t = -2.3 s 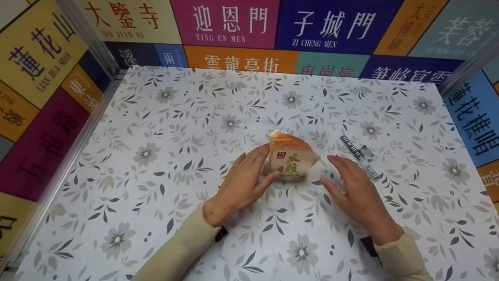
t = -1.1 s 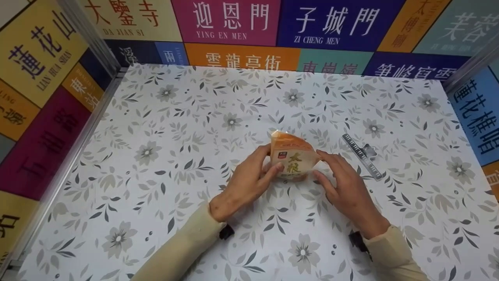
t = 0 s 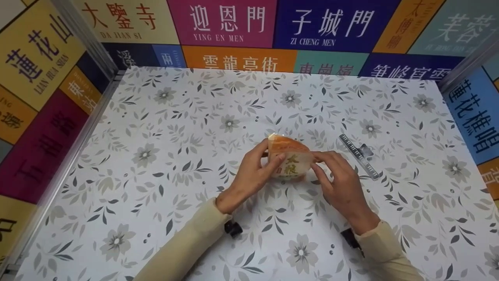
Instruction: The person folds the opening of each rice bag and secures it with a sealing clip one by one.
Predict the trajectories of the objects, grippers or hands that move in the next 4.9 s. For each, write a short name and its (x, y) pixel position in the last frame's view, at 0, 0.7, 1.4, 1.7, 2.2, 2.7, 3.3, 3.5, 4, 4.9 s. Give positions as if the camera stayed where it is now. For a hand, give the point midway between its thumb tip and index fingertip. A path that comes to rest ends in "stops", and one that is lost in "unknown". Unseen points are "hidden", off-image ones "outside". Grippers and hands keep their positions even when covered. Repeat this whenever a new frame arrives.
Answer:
left hand: (290, 146) (292, 146) (299, 145) (303, 144) stops

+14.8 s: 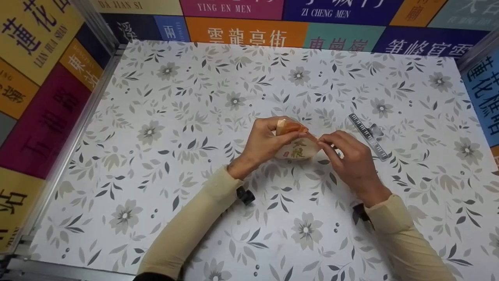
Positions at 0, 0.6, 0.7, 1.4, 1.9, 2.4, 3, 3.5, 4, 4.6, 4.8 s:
long metal sealing clip: (370, 135) (370, 135) (370, 135) (370, 135) (370, 135) (370, 135) (368, 135) (367, 137) (366, 137) (362, 142) (360, 144)
right hand: (323, 139) (327, 142) (327, 142) (342, 139) (373, 129) (381, 124) (379, 127) (378, 131) (377, 131) (371, 128) (369, 132)

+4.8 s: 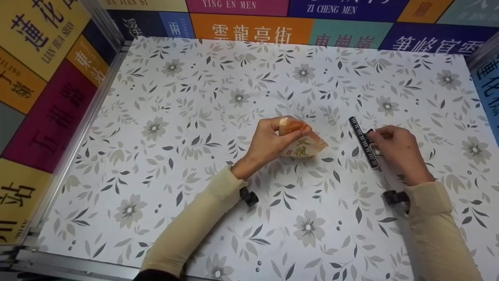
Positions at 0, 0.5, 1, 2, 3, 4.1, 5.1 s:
long metal sealing clip: (364, 142) (360, 145) (357, 139) (344, 134) (338, 145) (337, 148) (333, 149)
right hand: (374, 130) (368, 133) (368, 131) (357, 127) (353, 142) (354, 145) (350, 146)

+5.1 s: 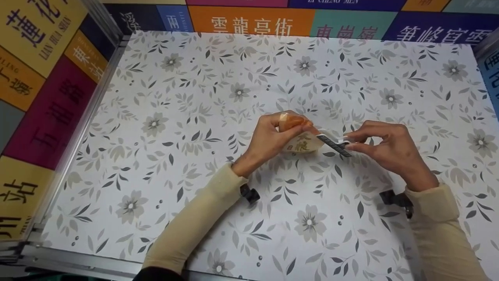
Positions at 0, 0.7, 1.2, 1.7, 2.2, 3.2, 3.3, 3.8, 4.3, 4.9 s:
long metal sealing clip: (334, 144) (331, 141) (329, 139) (329, 137) (329, 137) (329, 137) (329, 137) (327, 136) stops
right hand: (352, 140) (349, 137) (346, 136) (342, 132) (342, 133) (343, 135) (342, 134) (341, 132) stops

